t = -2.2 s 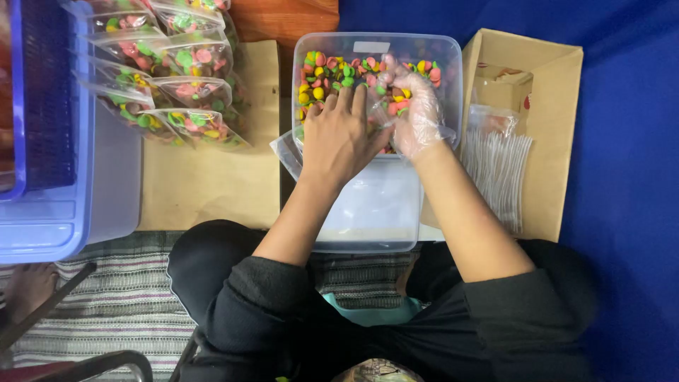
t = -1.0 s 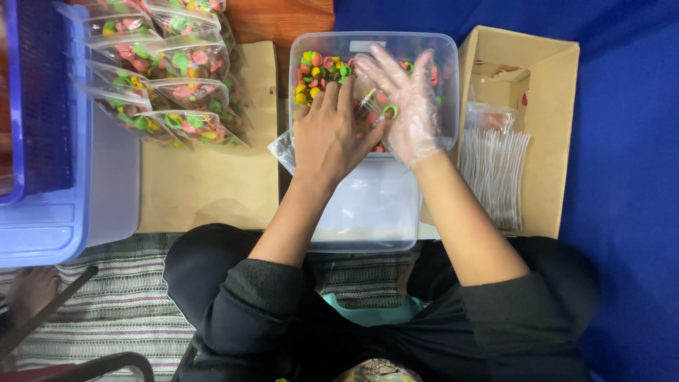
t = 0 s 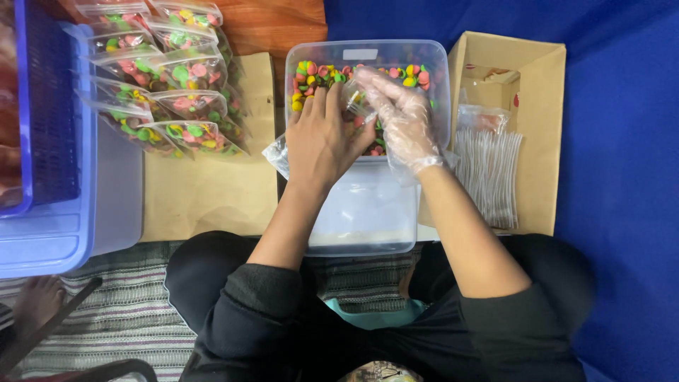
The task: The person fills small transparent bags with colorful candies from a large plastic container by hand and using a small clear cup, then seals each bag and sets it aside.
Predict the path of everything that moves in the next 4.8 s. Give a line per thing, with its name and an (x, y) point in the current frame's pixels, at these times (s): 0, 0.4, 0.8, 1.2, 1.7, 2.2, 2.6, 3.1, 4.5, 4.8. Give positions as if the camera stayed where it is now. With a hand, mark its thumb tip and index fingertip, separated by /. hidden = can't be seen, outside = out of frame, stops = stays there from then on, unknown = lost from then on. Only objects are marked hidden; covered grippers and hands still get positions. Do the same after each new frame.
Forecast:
clear zip bag of candies: (345, 111) (348, 110) (359, 134) (359, 133) (369, 120) (362, 131) (343, 127) (323, 125) (352, 126) (359, 125)
left hand: (373, 119)/(338, 85) (373, 121)/(333, 79) (393, 155)/(350, 97) (377, 154)/(349, 94) (378, 156)/(344, 90) (395, 164)/(344, 85) (379, 149)/(323, 89) (357, 138)/(298, 92) (371, 143)/(334, 97) (377, 141)/(344, 92)
right hand: (364, 88)/(358, 73) (374, 88)/(358, 63) (383, 137)/(366, 125) (360, 142)/(365, 132) (401, 114)/(397, 107) (376, 136)/(377, 122) (431, 146)/(410, 69) (356, 144)/(344, 121) (410, 56)/(389, 73) (401, 64)/(390, 69)

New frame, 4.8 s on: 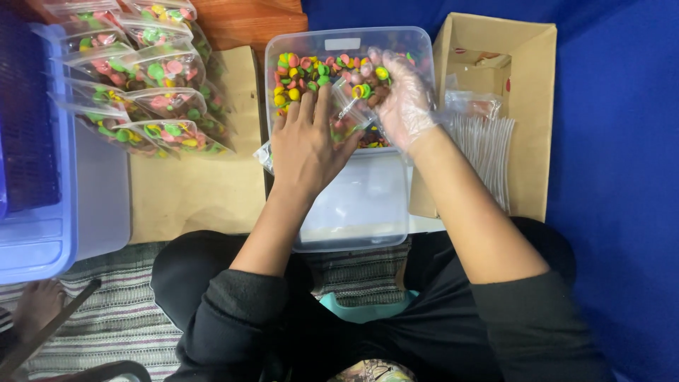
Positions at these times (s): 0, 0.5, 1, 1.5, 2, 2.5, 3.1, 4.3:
clear zip bag of candies: (342, 117) (342, 112) (303, 106) (291, 114) (321, 114) (342, 111) (331, 112) (306, 112)
handful of colorful candies: (370, 85) (355, 101) hidden hidden hidden hidden hidden hidden
handful of colorful candies: hidden hidden hidden hidden (371, 100) (368, 84) (347, 95) hidden
left hand: (362, 132)/(324, 83) (364, 125)/(328, 79) (327, 120)/(278, 80) (314, 126)/(263, 84) (340, 133)/(299, 84) (360, 126)/(324, 83) (354, 126)/(314, 83) (330, 133)/(287, 84)
right hand: (382, 51)/(371, 57) (351, 81)/(347, 40) (334, 109)/(337, 118) (334, 140)/(330, 139) (360, 90)/(361, 75) (370, 43)/(367, 51) (345, 67)/(333, 43) (326, 137)/(321, 102)

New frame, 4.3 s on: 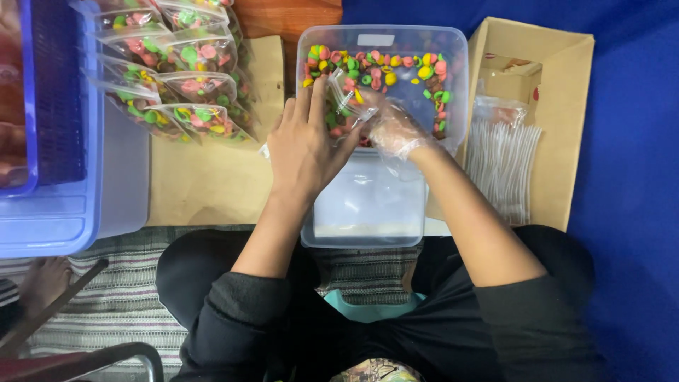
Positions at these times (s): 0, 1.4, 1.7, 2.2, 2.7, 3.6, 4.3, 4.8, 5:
clear zip bag of candies: (339, 106) (357, 110) (358, 110) (362, 109) (364, 106) (358, 109) (342, 102) (350, 103) (357, 104)
handful of colorful candies: hidden (393, 85) (384, 91) (379, 100) hidden hidden hidden hidden hidden
left hand: (360, 130)/(324, 77) (376, 126)/(338, 82) (377, 124)/(342, 81) (378, 122)/(347, 76) (383, 118)/(350, 76) (383, 119)/(343, 69) (360, 119)/(320, 70) (370, 117)/(330, 74) (375, 119)/(340, 74)
right hand: (351, 133)/(348, 98) (392, 58)/(378, 60) (378, 63)/(373, 57) (373, 91)/(371, 66) (377, 73)/(365, 60) (370, 99)/(364, 60) (355, 136)/(352, 125) (385, 86)/(384, 72) (398, 71)/(395, 56)

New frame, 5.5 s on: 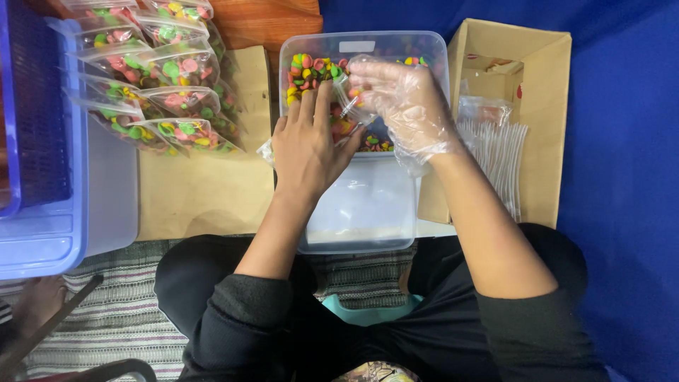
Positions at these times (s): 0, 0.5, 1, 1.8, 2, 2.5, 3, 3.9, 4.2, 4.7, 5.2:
left hand: (364, 127)/(328, 85) (353, 128)/(318, 82) (353, 130)/(317, 78) (359, 127)/(324, 83) (360, 127)/(325, 83) (348, 126)/(309, 80) (348, 127)/(311, 79) (357, 133)/(325, 84) (364, 130)/(332, 80) (372, 125)/(335, 80) (375, 126)/(338, 82)
right hand: (356, 100)/(353, 66) (363, 131)/(354, 103) (346, 130)/(354, 123) (357, 97)/(351, 70) (352, 91)/(352, 63) (341, 130)/(345, 119) (349, 150)/(355, 151) (370, 70)/(365, 60) (365, 94)/(352, 71) (376, 92)/(363, 52) (377, 94)/(371, 36)

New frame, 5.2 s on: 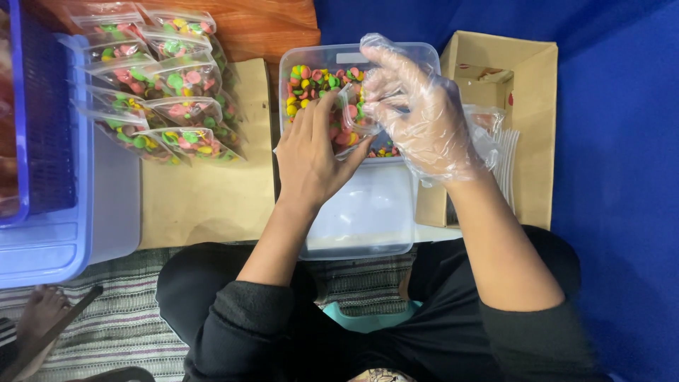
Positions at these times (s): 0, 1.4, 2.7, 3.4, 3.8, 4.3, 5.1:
clear zip bag of candies: (348, 121) (346, 124) (341, 123) (296, 118) (301, 117) (329, 124) (345, 130)
handful of colorful candies: hidden hidden hidden hidden hidden (387, 93) (373, 104)
left hand: (372, 135)/(336, 94) (370, 135)/(335, 96) (366, 136)/(323, 98) (323, 130)/(272, 95) (327, 127)/(274, 88) (354, 137)/(309, 98) (372, 139)/(331, 101)
right hand: (373, 105)/(366, 51) (370, 108)/(350, 69) (447, 41)/(398, 38) (348, 98)/(362, 65) (338, 123)/(328, 114) (397, 74)/(380, 74) (380, 104)/(362, 84)

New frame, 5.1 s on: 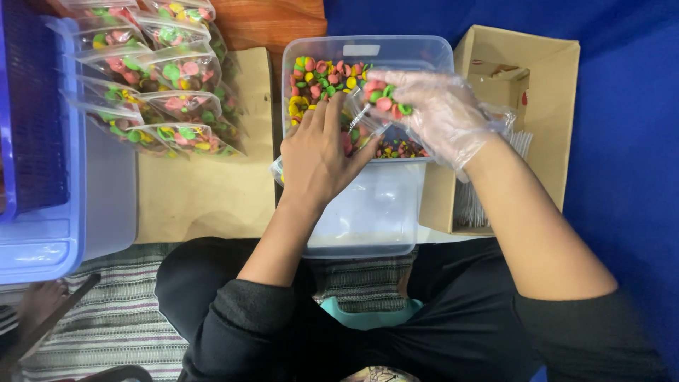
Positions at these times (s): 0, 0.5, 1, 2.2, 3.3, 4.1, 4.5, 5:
clear zip bag of candies: (352, 127) (357, 126) (356, 124) (357, 116) (306, 120) (318, 118) stops
pink candy: hidden hidden hidden (331, 219) (331, 219) (326, 206) (332, 193) hidden
left hand: (380, 137)/(339, 95) (379, 137)/(341, 98) (380, 136)/(340, 95) (386, 128)/(344, 88) (341, 132)/(274, 94) (354, 132)/(291, 91) stops
right hand: (390, 101)/(372, 78) (375, 97)/(363, 81) (366, 105)/(374, 73) (382, 92)/(373, 95) (326, 211)/(330, 220) (327, 209)/(338, 207) (337, 209)/(339, 204) (338, 205)/(341, 198)

